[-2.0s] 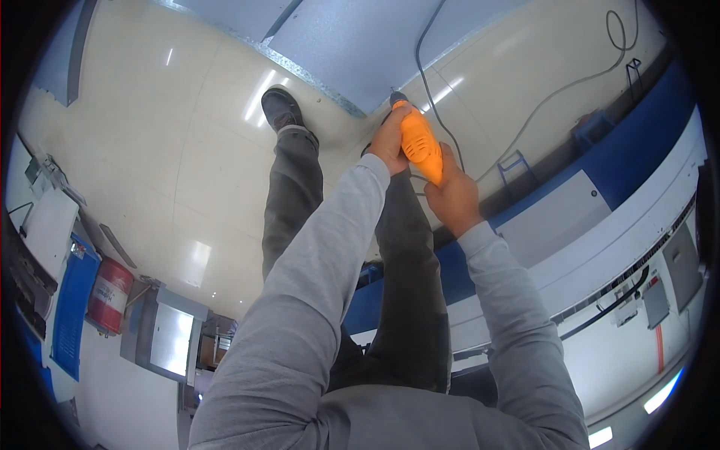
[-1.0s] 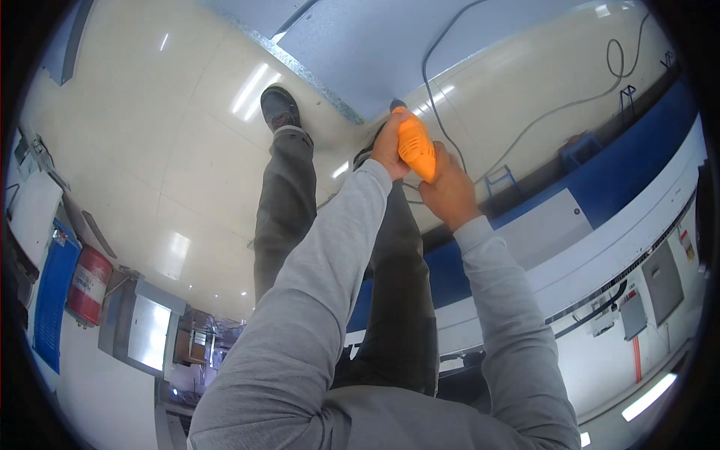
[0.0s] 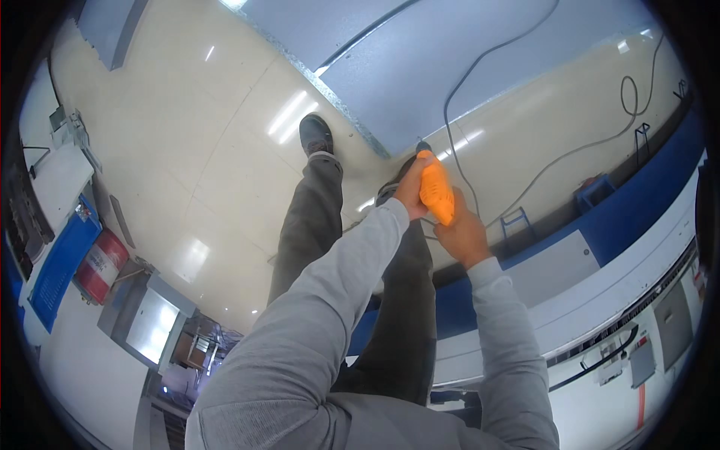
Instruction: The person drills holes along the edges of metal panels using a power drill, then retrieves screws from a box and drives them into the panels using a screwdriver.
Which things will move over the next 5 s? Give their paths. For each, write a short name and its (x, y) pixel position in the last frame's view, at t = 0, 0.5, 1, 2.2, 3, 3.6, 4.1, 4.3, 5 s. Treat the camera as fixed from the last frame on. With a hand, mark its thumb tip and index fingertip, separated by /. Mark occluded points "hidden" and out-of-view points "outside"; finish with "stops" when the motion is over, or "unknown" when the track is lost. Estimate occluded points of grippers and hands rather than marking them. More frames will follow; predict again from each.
orange corded power drill: (435, 188) (383, 162) (351, 95) (349, 81) (350, 77) (352, 80) (351, 85) (347, 76) (335, 65)
left hand: (427, 157)/(439, 166) (367, 126)/(388, 133) (340, 65)/(357, 77) (338, 51)/(355, 64) (336, 50)/(354, 61) (338, 54)/(357, 64) (335, 51)/(359, 63) (332, 47)/(354, 59) (320, 39)/(337, 51)
right hand: (436, 223)/(456, 184) (377, 217)/(409, 147) (360, 132)/(373, 85) (359, 110)/(366, 73) (348, 106)/(371, 66) (360, 109)/(365, 76) (334, 81)/(371, 81) (341, 110)/(368, 58) (351, 93)/(351, 55)

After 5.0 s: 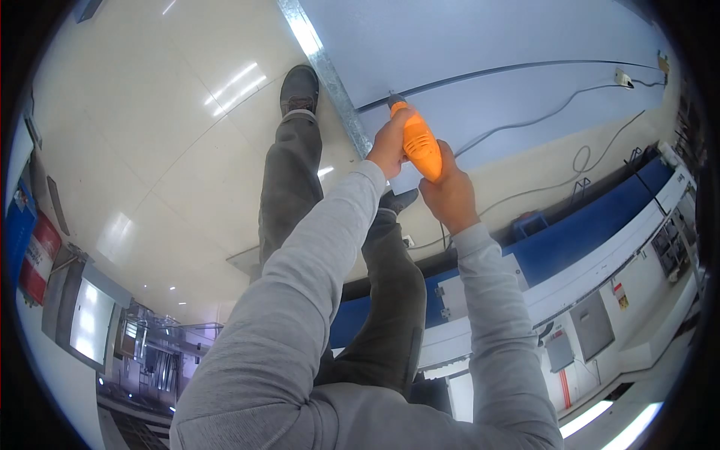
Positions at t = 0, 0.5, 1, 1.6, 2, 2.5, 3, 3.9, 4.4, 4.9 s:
orange corded power drill: (419, 142) (417, 135) (415, 134) (416, 137) (430, 167) (389, 151) (369, 29) outside outside outside
left hand: (410, 106)/(416, 120) (408, 101)/(414, 112) (405, 101)/(412, 111) (406, 103)/(413, 114) (416, 121)/(428, 132) (365, 88)/(388, 98) outside/(369, 8) outside unknown
right hand: (431, 180)/(438, 142) (430, 173)/(435, 136) (421, 172)/(435, 132) (428, 176)/(435, 138) (443, 196)/(442, 168) (389, 228)/(433, 155) (378, 82)/(402, 27) (355, 7)/outside (351, 2)/outside (352, 10)/outside

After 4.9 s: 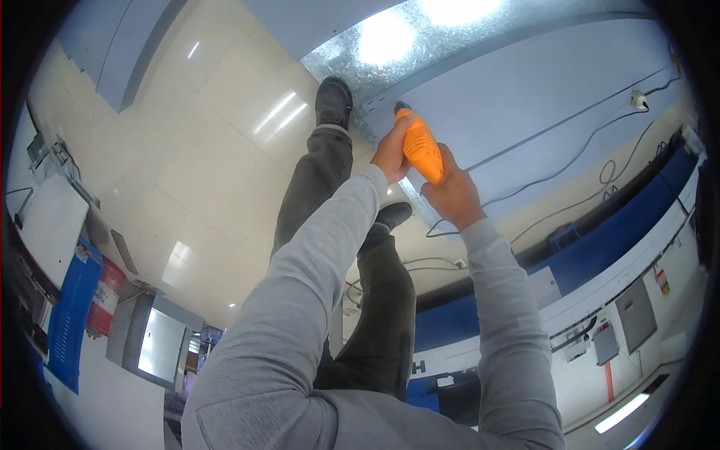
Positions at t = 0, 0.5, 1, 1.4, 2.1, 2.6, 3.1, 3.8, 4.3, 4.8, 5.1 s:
orange corded power drill: (422, 147) (433, 164) (391, 180) (363, 106) (335, 59) (341, 59) (342, 57) (342, 64) (317, 69) outside outside
left hand: (408, 115)/(418, 123) (421, 129)/(431, 137) (371, 131)/(389, 134) (342, 58)/(363, 69) (322, 19)/(350, 39) (330, 24)/(355, 45) (329, 25)/(350, 41) (327, 27)/(353, 45) (296, 28)/(332, 45) outside outside
right hand: (429, 185)/(440, 143) (434, 202)/(451, 162) (392, 238)/(423, 173) (377, 162)/(396, 98) (342, 105)/(361, 53) (339, 94)/(379, 38) (348, 97)/(371, 38) (356, 114)/(366, 57) (303, 73)/(361, 63) outside outside

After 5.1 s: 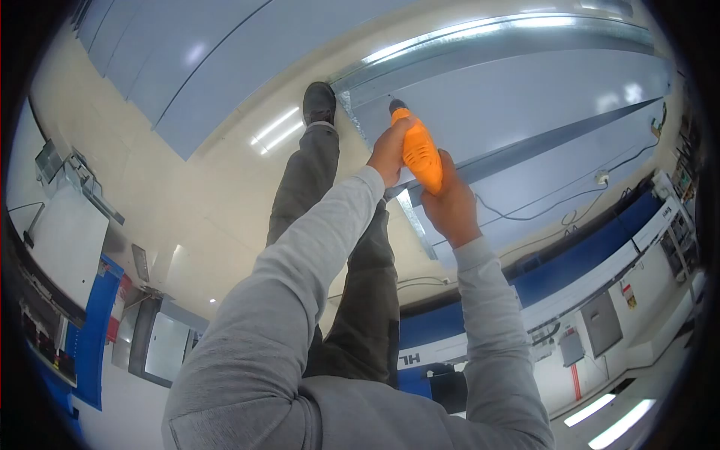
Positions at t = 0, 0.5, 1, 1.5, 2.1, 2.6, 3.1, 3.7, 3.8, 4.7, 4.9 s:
orange corded power drill: (420, 151) (416, 149) (415, 140) (411, 137) (409, 141) (414, 151) (485, 172) (500, 114) (497, 113) (494, 111) (498, 116)
left hand: (410, 117)/(419, 126) (406, 115)/(417, 128) (404, 104)/(416, 118) (399, 100)/(412, 113) (399, 106)/(409, 117) (402, 115)/(414, 126) (392, 213)/(385, 167) (334, 238)/(326, 208) (334, 238)/(327, 208) (334, 241)/(328, 216) (335, 241)/(329, 217)
right hand: (430, 190)/(442, 149) (425, 190)/(441, 146) (425, 176)/(436, 135) (420, 171)/(432, 129) (417, 178)/(432, 136) (410, 186)/(433, 147) (471, 185)/(497, 164) (490, 126)/(516, 115) (488, 126)/(514, 113) (485, 128)/(515, 112) (487, 136)/(523, 120)

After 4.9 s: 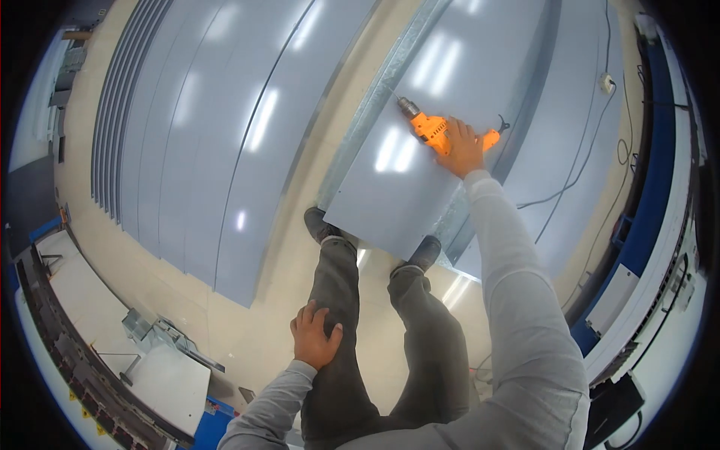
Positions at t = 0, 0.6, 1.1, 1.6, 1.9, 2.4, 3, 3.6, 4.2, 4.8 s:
left hand: (338, 328)/(325, 310) (398, 376)/(385, 370) outside outside outside unknown
right hand: (437, 157)/(452, 114) (510, 385)/(506, 388) outside outside outside unknown

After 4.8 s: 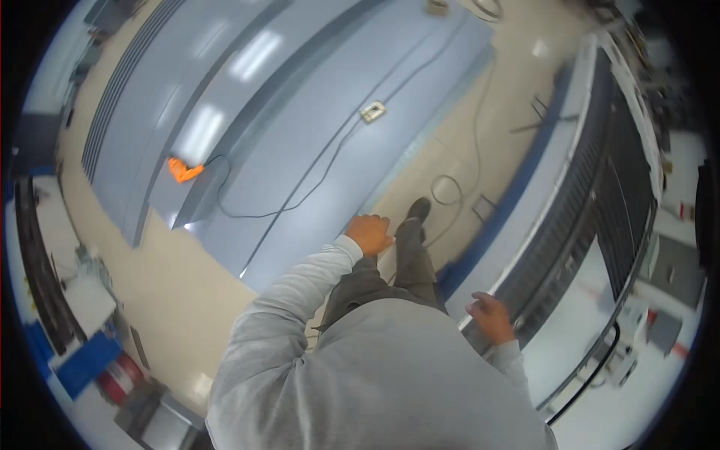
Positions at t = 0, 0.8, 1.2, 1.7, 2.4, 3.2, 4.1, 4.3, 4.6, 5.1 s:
white extension socket with gray cord: (372, 111) (372, 111) (379, 106) (376, 116) (311, 196) (318, 189) stops
left hand: (391, 239)/(380, 230) (383, 105)/(371, 105) (377, 107)/(371, 112) (383, 115)/(381, 116) (320, 192)/(318, 196) (380, 194)/(376, 201) (472, 195)/(466, 193) (493, 173)/(487, 177) (510, 161)/(507, 168) (507, 149)/(500, 155)
right hand: (468, 308)/(474, 295) (453, 189)/(454, 178) (461, 178)/(462, 171) (455, 180)/(457, 177) (449, 190)/(449, 180) (444, 201)/(446, 193) (524, 157)/(513, 146) (536, 141)/(531, 140) (554, 119)/(551, 121) (508, 95)/(506, 99)

